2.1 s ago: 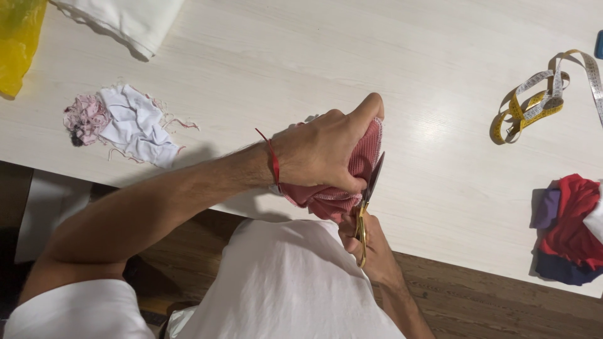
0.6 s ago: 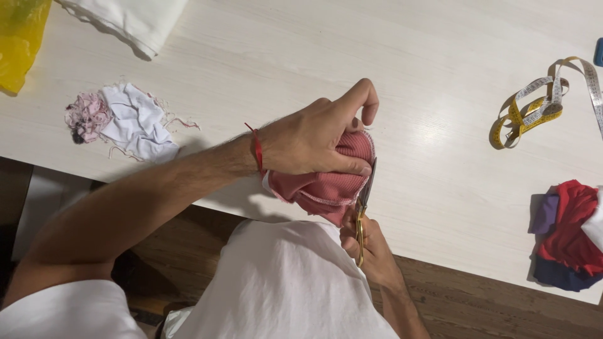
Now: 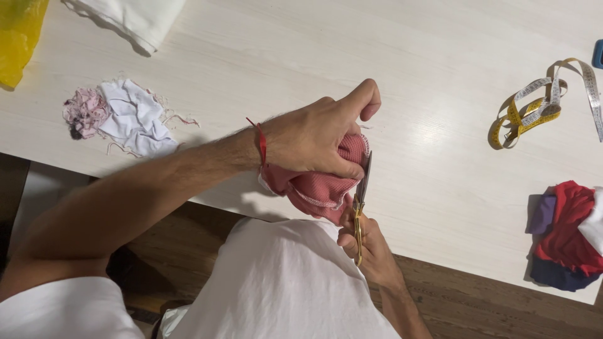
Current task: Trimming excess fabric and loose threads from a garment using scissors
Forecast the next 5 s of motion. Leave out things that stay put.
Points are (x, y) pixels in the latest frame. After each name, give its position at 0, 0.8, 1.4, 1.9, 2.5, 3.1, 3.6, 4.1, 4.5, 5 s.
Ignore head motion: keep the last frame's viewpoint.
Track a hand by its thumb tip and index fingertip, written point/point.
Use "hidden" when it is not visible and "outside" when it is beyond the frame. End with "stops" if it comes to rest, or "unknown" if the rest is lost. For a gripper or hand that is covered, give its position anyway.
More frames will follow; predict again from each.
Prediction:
gold-handled scissors: (358, 205) (360, 205) (355, 215) (360, 225) (367, 227) (371, 231) (361, 220) (363, 210) (369, 208) (372, 206)
pink ribbed garment with white trim: (325, 184) (321, 182) (323, 181) (325, 184) (331, 182) (351, 181) (338, 185) (344, 185) (348, 185) (347, 193)
left hand: (357, 175)/(362, 124) (354, 178)/(361, 132) (316, 176)/(328, 165) (321, 193)/(325, 195) (339, 159)/(350, 155) (365, 216)/(370, 164) (361, 181)/(366, 131) (372, 186)/(377, 135) (380, 187)/(382, 134) (377, 197)/(387, 141)
right hand: (344, 239)/(356, 240) (344, 237)/(355, 238) (347, 245)/(355, 244) (359, 259)/(364, 254) (368, 258)/(370, 254) (374, 273)/(365, 261) (355, 259)/(356, 244) (345, 240)/(353, 235) (351, 241)/(363, 239) (358, 244)/(357, 231)

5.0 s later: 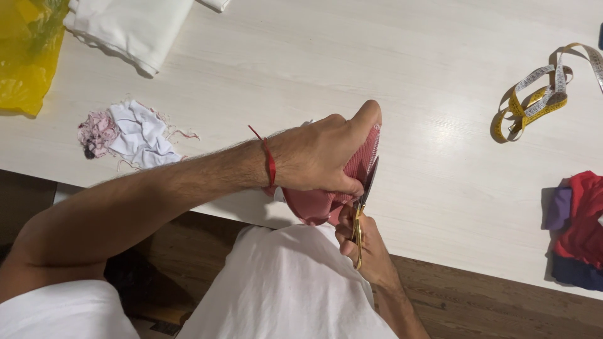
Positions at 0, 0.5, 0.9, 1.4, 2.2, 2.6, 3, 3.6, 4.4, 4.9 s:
gold-handled scissors: (361, 206) (360, 204) (361, 203) (362, 214) (373, 234) (360, 221) (357, 219) (354, 212) (358, 207) (358, 204)
pink ribbed garment with white trim: (328, 193) (326, 195) (324, 198) (320, 192) (330, 184) (331, 181) (327, 184) (317, 186) (318, 190) (319, 194)
left hand: (358, 195)/(362, 139) (358, 195)/(363, 142) (355, 193)/(360, 143) (377, 180)/(359, 159) (331, 189)/(354, 158) (367, 187)/(344, 130) (362, 179)/(353, 124) (346, 182)/(341, 128) (352, 189)/(351, 131) (349, 191)/(347, 134)
right hand: (346, 244)/(350, 233) (343, 238)/(349, 233) (342, 233)/(349, 232) (350, 245)/(356, 244) (374, 276)/(367, 263) (354, 258)/(350, 254) (349, 257)/(345, 243) (338, 248)/(352, 242) (344, 245)/(335, 230) (344, 243)/(335, 229)

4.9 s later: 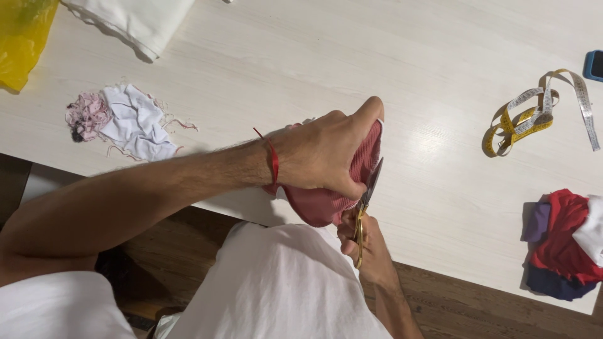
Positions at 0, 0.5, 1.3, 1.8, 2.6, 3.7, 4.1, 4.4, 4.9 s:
gold-handled scissors: (363, 207) (364, 203) (371, 232) (375, 240) (363, 228) (359, 216) (360, 211) stops
pink ribbed garment with white trim: (330, 195) (329, 190) (333, 191) (333, 191) (335, 180) (323, 186) (321, 184) (322, 186) (324, 191)
left hand: (360, 194)/(363, 137) (367, 187)/(367, 141) (333, 193)/(324, 183) (320, 186)/(335, 175) (361, 190)/(342, 140) (365, 184)/(359, 117) (361, 178)/(357, 118) (360, 185)/(364, 119) (360, 189)/(367, 130)
right hand: (349, 245)/(336, 230) (346, 231)/(359, 236) (371, 270)/(363, 259) (376, 283)/(367, 266) (365, 268)/(358, 259) (343, 251)/(349, 241) (345, 249)/(351, 242) (348, 254)/(352, 240) (343, 244)/(357, 244)

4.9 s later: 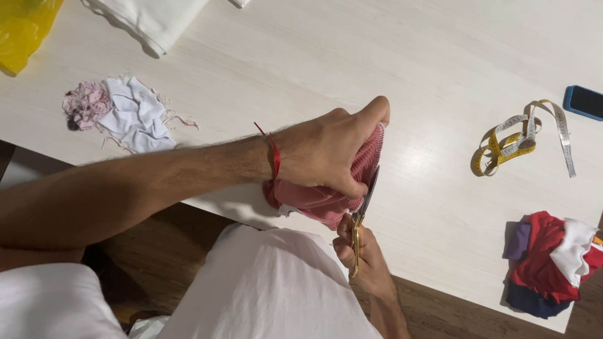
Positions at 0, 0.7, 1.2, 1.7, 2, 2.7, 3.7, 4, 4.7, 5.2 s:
gold-handled scissors: (359, 217) (362, 217) (362, 215) (373, 249) (372, 246) (352, 223) (354, 218) (355, 216) (355, 217) (360, 217)
pink ribbed garment with white trim: (330, 194) (335, 201) (332, 201) (335, 200) (334, 197) (331, 184) (346, 179) (345, 180) (351, 181) (352, 185)
left hand: (364, 194)/(375, 138) (360, 204)/(378, 151) (362, 203)/(375, 152) (345, 191)/(363, 191) (335, 184)/(329, 186) (366, 184)/(352, 132) (366, 199)/(370, 143) (361, 196)/(366, 142) (362, 202)/(367, 151) (361, 206)/(368, 159)
right hand: (342, 248)/(354, 250) (347, 251)/(349, 242) (344, 244)/(353, 247) (379, 295)/(365, 274) (383, 290)/(365, 272) (342, 258)/(349, 253) (344, 262)/(344, 249) (337, 252)/(345, 259) (337, 251)/(341, 249) (342, 252)/(345, 244)

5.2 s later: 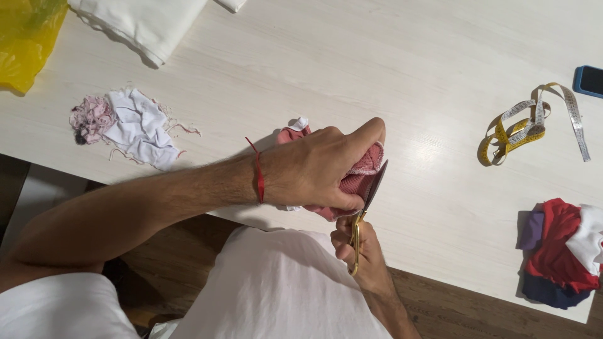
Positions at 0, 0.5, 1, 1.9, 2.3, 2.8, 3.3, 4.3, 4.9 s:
gold-handled scissors: (361, 215) (361, 217) (357, 214) (355, 204) (358, 204) (356, 200) (354, 200) (370, 174) (425, 153)
pink ribbed garment with white trim: (349, 184) (349, 185) (345, 183) (343, 173) (344, 170) (342, 169) (343, 168) (322, 163) (320, 157)
left hand: (359, 205)/(363, 157) (356, 209)/(364, 164) (354, 210)/(359, 164) (348, 200)/(354, 160) (350, 195)/(356, 156) (348, 192)/(355, 154) (348, 191)/(355, 156) (330, 182)/(329, 145) (348, 169)/(331, 152)
right hand: (344, 251)/(348, 243) (347, 257)/(354, 245) (341, 245)/(353, 247) (343, 234)/(355, 243) (353, 240)/(359, 235) (336, 230)/(331, 222) (341, 225)/(350, 231) (333, 194)/(345, 172) (377, 154)/(396, 156)

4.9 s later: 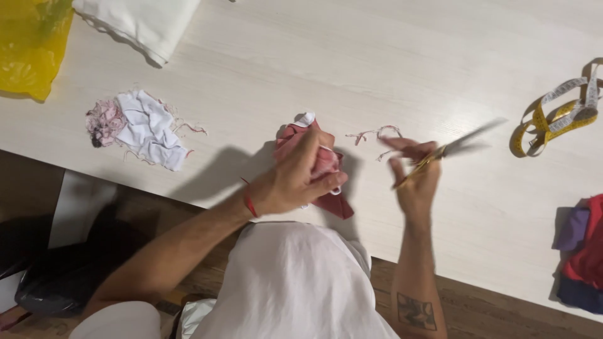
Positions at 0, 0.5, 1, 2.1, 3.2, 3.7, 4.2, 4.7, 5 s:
gold-handled scissors: (439, 153) (468, 178) (462, 182) (426, 180) stops
pink ribbed garment with white trim: (316, 165) (325, 184) (309, 187) (293, 173) (281, 178) (284, 170) stops
left hand: (346, 178)/(328, 159) (320, 197)/(323, 184) (310, 198)/(320, 186) (296, 191)/(308, 185) (289, 233)/(291, 227) (304, 207)/(304, 188) (302, 207)/(304, 197) (300, 218)/(301, 215) (297, 220)/(301, 215)
right hand: (384, 155)/(406, 156) (390, 209)/(426, 187) (384, 192)/(416, 186) (313, 216)/(311, 198) (323, 210)/(318, 218) (331, 197)/(340, 181) (322, 198)/(323, 202) (325, 198)/(322, 206) (330, 200)/(323, 204)

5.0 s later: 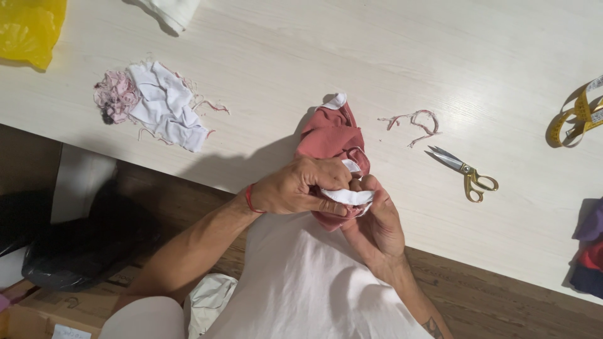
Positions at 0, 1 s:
left hand: (350, 213)/(353, 207) (352, 206)/(347, 190)
right hand: (381, 192)/(370, 194) (370, 197)/(359, 172)

